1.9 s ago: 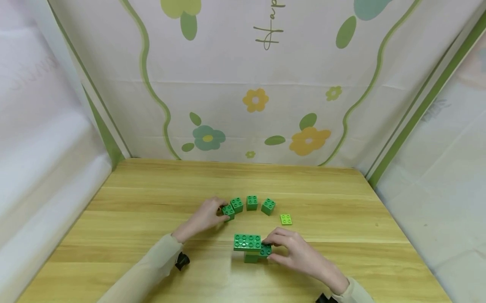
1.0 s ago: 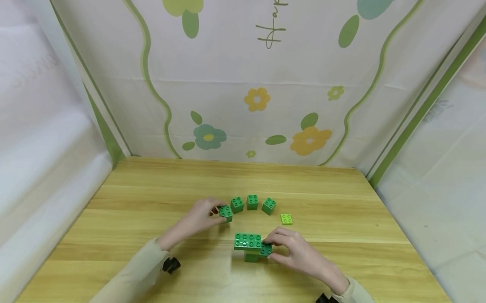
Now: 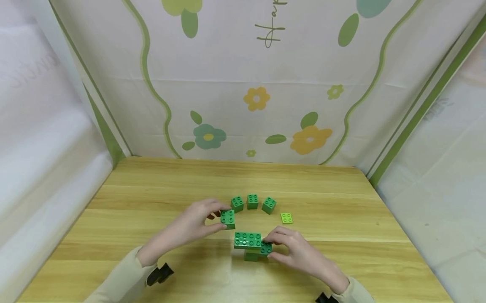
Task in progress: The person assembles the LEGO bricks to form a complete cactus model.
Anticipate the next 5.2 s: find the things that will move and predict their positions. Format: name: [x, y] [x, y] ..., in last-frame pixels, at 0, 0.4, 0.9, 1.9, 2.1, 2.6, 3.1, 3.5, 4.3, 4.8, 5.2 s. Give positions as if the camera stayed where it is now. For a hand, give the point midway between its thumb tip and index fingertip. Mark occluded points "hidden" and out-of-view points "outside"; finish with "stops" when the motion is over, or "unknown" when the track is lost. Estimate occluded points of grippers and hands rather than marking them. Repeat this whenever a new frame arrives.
green 2x2 LEGO brick: [228, 219] [230, 225] [232, 229] [235, 230] stops
left hand: [227, 221] [230, 227] [232, 231] [234, 231] stops
right hand: [266, 252] [266, 251] [266, 250] [261, 243] [257, 242] stops

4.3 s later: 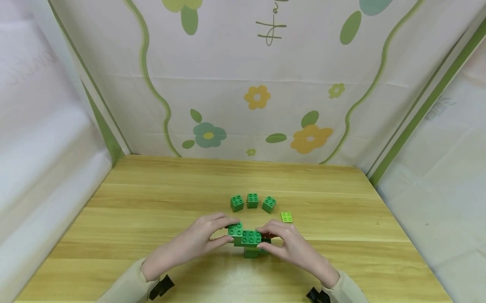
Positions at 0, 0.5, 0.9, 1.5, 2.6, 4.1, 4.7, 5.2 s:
left hand: [237, 233] [237, 233] [236, 233] [235, 234] [244, 244] stops
right hand: [256, 242] [257, 242] [256, 242] [257, 243] [279, 224] [289, 220] [289, 223] [285, 227]

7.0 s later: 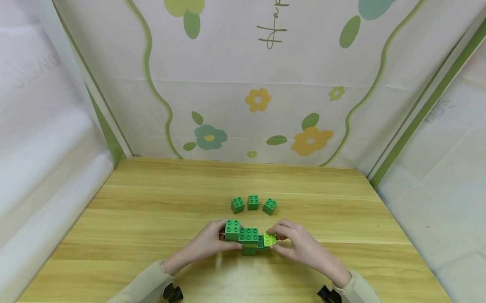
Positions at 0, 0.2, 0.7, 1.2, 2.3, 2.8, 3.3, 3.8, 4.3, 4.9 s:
right hand: [269, 244] [268, 243] [268, 244] [268, 244] [268, 243] [272, 226] [274, 212] stops

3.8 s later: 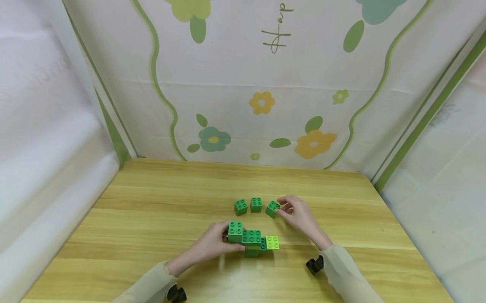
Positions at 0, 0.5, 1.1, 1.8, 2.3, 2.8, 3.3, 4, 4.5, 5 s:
green 2x2 LEGO brick: [273, 209] [273, 209] [274, 210] [274, 216] [276, 221] [279, 224] [281, 228] [282, 233] [281, 237] [281, 238]
right hand: [277, 208] [275, 211] [276, 212] [278, 219] [279, 223] [282, 228] [284, 231] [285, 235] [285, 237] [283, 239]

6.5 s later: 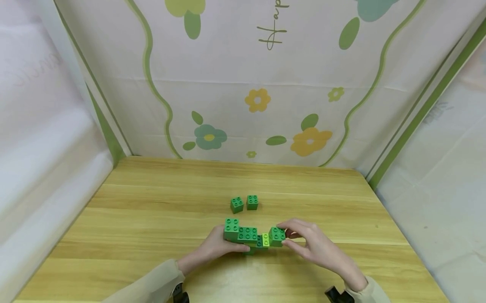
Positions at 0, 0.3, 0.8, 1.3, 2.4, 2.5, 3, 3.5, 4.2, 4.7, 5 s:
left hand: [250, 243] [249, 244] [250, 243] [250, 244] [249, 244] [249, 244] [249, 243] [249, 242] [249, 242] [241, 244] [226, 220]

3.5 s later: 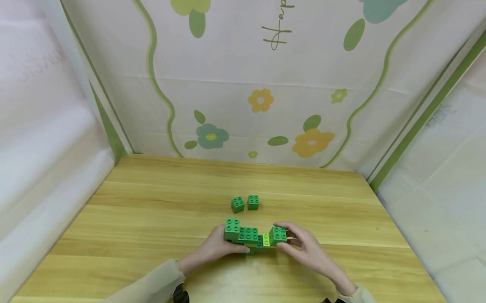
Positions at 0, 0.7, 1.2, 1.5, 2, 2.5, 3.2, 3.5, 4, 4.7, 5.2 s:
green 2x2 LEGO brick: [238, 205] [238, 205] [238, 205] [238, 205] [238, 205] [238, 204] [238, 207] [243, 206] [246, 208] [252, 216] [251, 225]
left hand: [250, 242] [250, 242] [242, 244] [227, 220] [233, 206] [236, 208] [236, 208] [241, 207] [243, 207] [249, 218] [250, 226]

